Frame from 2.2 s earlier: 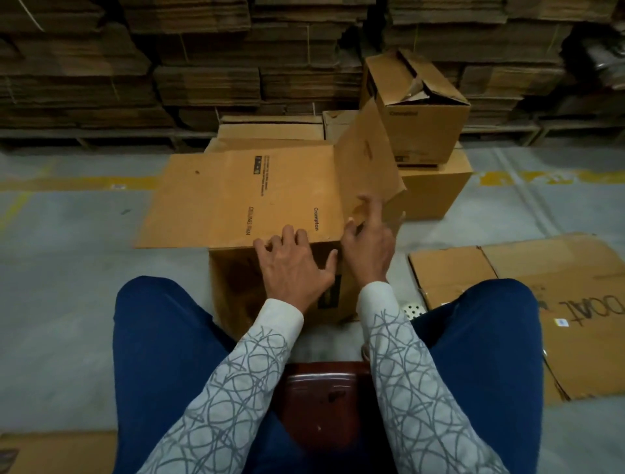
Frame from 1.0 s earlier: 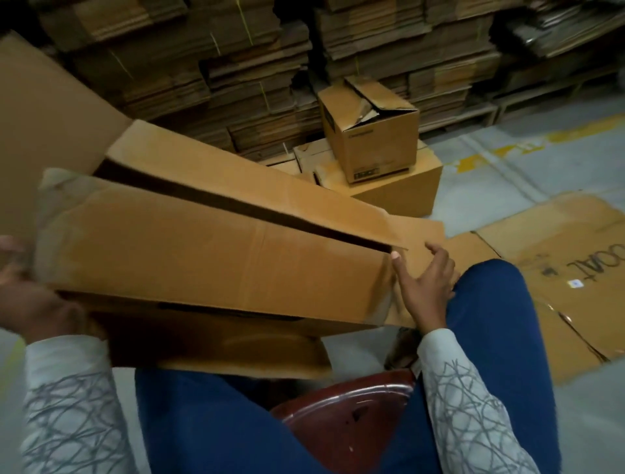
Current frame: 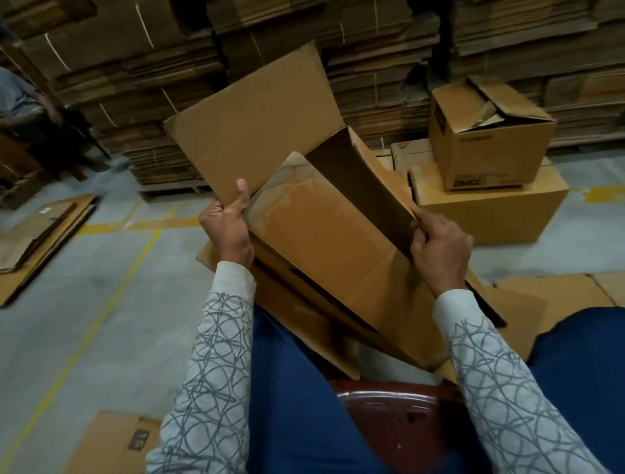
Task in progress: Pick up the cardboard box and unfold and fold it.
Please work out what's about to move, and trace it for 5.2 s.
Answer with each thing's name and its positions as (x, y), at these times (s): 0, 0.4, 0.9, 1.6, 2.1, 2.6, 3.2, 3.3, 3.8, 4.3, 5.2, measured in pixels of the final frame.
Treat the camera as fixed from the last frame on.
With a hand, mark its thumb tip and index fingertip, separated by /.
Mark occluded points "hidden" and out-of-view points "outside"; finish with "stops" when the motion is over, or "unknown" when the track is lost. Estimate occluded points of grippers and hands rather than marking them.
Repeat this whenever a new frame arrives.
large brown cardboard box: (327, 244) (352, 196) (360, 185) (370, 217) (379, 231) (410, 226) (463, 261) (466, 270) (485, 307) (491, 304) (475, 309)
left hand: (248, 183)/(244, 185) (233, 137)/(225, 128) (222, 52)/(226, 52) (350, 185)/(357, 195) (409, 259)/(372, 206) (447, 275)/(435, 241) (446, 366)/(414, 315) (432, 346)/(429, 318) (413, 367)/(420, 333) (365, 315)/(375, 299) (360, 308)/(363, 331)
right hand: (418, 230)/(415, 208) (476, 176)/(473, 150) (497, 155)/(501, 136) (404, 160)/(406, 155) (394, 194)/(397, 181) (425, 228)/(432, 221) (467, 259)/(492, 251) (460, 274)/(499, 263) (484, 323)/(506, 307) (530, 278)/(551, 283) (473, 320)/(481, 305)

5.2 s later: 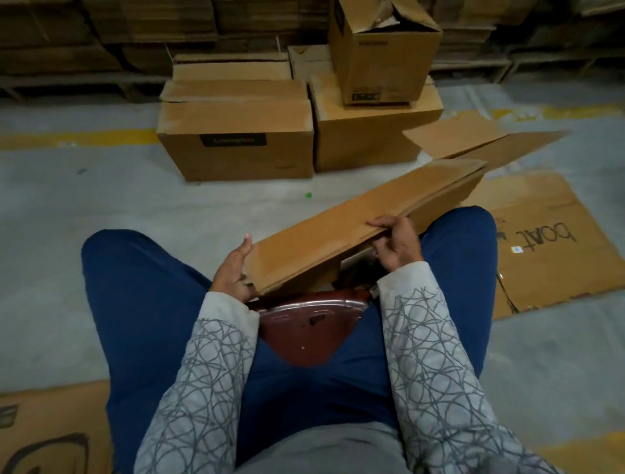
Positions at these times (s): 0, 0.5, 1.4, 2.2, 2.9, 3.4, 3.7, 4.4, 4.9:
large brown cardboard box: (366, 215) (345, 188) (368, 182) (598, 166) (508, 207) (509, 233) stops
left hand: (257, 229)/(263, 252) (276, 242)/(271, 235) (353, 204)/(342, 184) (553, 198)/(543, 171) (468, 195)/(448, 193) (403, 150)/(404, 143) (279, 105)/(282, 102) (286, 92)/(284, 89) (302, 61)/(301, 59)
right hand: (364, 227)/(371, 213) (439, 204)/(401, 188) (356, 218)/(364, 208) (556, 208)/(552, 196) (433, 228)/(427, 223) (424, 161)/(421, 155) (319, 88)/(312, 85) (311, 93)/(309, 88) (337, 60)/(356, 47)

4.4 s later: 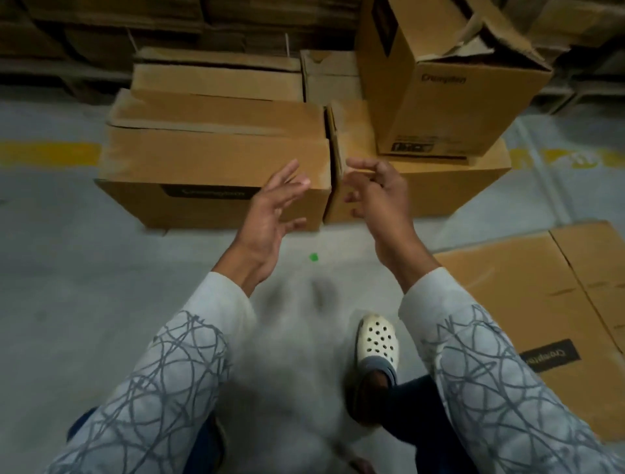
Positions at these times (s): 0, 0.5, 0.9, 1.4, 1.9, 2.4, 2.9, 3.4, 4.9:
small Crompton cardboard box with torn flap: (444, 78) (444, 78) (433, 44) (435, 42) (433, 89) (351, 247) (346, 366) (336, 355) (310, 382)
left hand: (310, 185)/(304, 163) (339, 113)/(333, 101) (391, 102)/(386, 81) (369, 109)/(370, 87) (352, 159)/(349, 161) (262, 346)/(319, 365) outside outside outside
right hand: (352, 175)/(348, 165) (391, 107)/(423, 88) (421, 56)/(457, 49) (401, 39)/(414, 34) (387, 88)/(397, 73) outside outside outside (534, 436)/(558, 405)

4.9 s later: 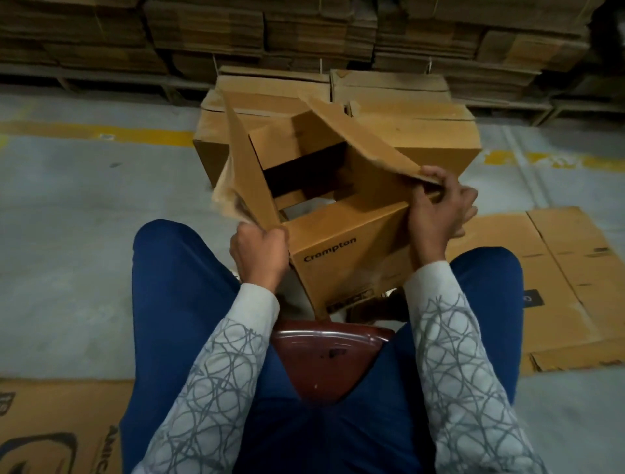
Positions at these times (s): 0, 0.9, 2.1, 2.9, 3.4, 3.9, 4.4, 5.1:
small Crompton cardboard box with torn flap: (327, 210) (303, 234) (303, 228) (284, 212) (286, 212) (286, 213) (292, 216) (292, 210)
left hand: (277, 235)/(275, 240) (208, 207)/(174, 199) (300, 262)/(289, 247) (235, 145)/(192, 150) (230, 142)/(189, 146) (220, 143)/(189, 154) (269, 218)/(217, 164) (354, 283)/(304, 231)
right hand: (416, 181)/(426, 169) (377, 222)/(381, 234) (354, 240)/(358, 255) (362, 221)/(382, 211) (295, 287)/(303, 281) (353, 233)/(400, 234) (339, 220)/(343, 222) (353, 235)/(350, 226)

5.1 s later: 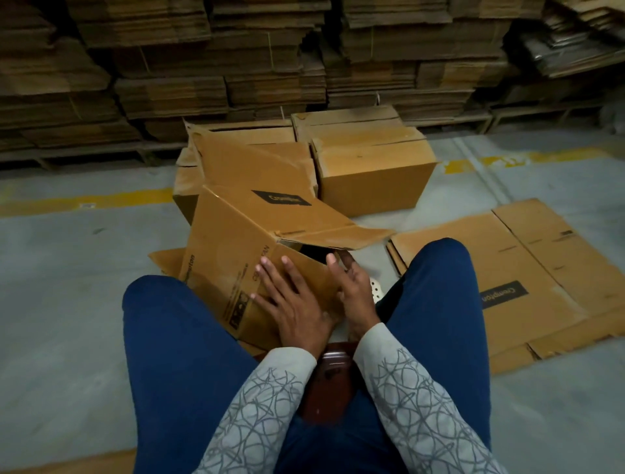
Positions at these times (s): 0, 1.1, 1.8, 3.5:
small Crompton cardboard box with torn flap: (269, 244) (274, 223) (270, 244) (292, 221)
left hand: (338, 301)/(283, 261) (269, 258)/(255, 240) (232, 232)/(231, 221) (256, 236)/(244, 232)
right hand: (326, 258)/(324, 250) (288, 283)/(317, 219) (332, 174)/(357, 195) (347, 209)/(350, 208)

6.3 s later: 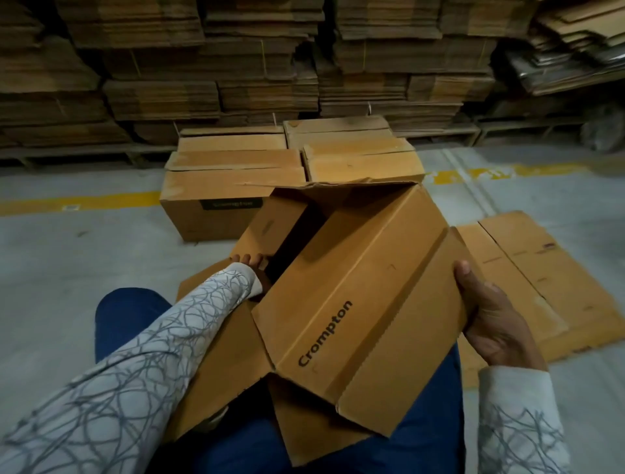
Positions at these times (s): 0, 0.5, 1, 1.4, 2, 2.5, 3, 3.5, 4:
small Crompton cardboard box with torn flap: hidden (331, 297) (329, 282) (324, 282) (320, 280) (319, 264) (296, 257) (265, 218) (238, 165)

